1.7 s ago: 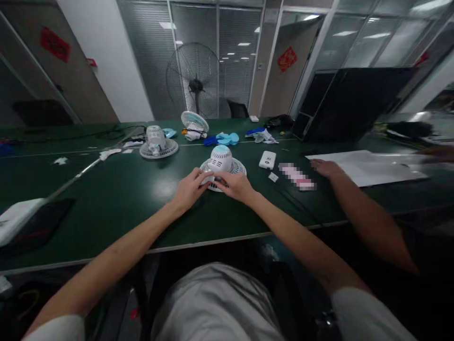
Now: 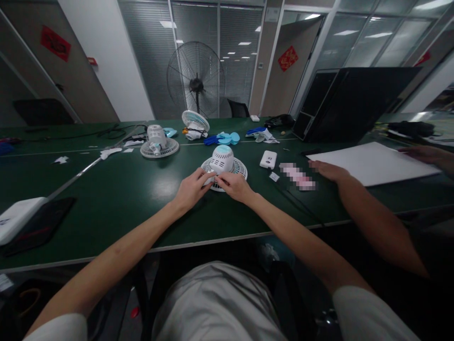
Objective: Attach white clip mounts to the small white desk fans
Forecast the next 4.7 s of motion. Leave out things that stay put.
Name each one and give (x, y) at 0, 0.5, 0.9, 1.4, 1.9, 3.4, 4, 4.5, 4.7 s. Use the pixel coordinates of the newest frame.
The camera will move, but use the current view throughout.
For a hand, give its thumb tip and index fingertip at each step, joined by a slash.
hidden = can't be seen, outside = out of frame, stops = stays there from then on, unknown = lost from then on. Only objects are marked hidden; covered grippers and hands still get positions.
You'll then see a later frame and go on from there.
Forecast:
small white desk fan with blue cap: (224, 166) (224, 165) (224, 165) (225, 166) (225, 166) (225, 166) (182, 169) (112, 164) (107, 158)
left hand: (211, 184)/(216, 175) (210, 182)/(214, 173) (211, 183)/(216, 174) (211, 182)/(215, 173) (211, 183)/(215, 173) (211, 183)/(215, 174) (162, 182)/(163, 173) (108, 172)/(98, 167) (109, 164)/(96, 159)

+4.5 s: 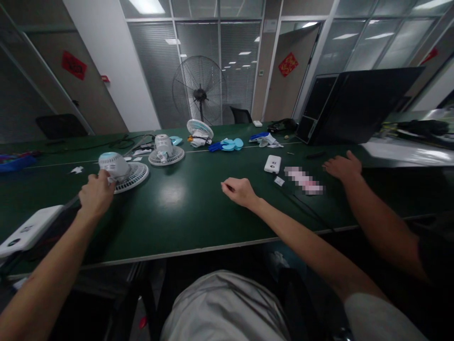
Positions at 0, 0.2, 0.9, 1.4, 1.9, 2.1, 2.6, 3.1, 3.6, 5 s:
small white desk fan without cap: (165, 151) (165, 151) (171, 147) (174, 147) (173, 146) (173, 145) (197, 143) (200, 148) (198, 148) (203, 148)
small light blue knob: hidden hidden hidden hidden (187, 163) (187, 163) (206, 170) (209, 167) (213, 163) (209, 167)
left hand: (117, 180)/(108, 176) (119, 173)/(107, 168) (168, 155)/(164, 150) (170, 154)/(164, 150) unknown
right hand: (223, 185)/(226, 191) (223, 185)/(225, 191) (224, 184)/(226, 191) (225, 183)/(227, 189) (224, 183)/(226, 191) (221, 183)/(223, 190) (204, 178)/(206, 171) (209, 177)/(206, 174) (213, 169)/(210, 167) (210, 175)/(208, 170)

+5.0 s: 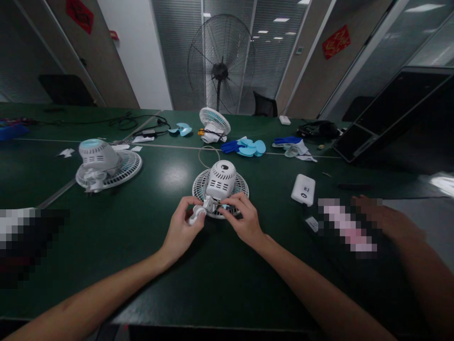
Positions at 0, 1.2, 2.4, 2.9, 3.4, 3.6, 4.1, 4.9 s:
left hand: (203, 211)/(202, 206) (208, 214)/(205, 202) (212, 220)/(208, 203) (211, 220)/(216, 206) stops

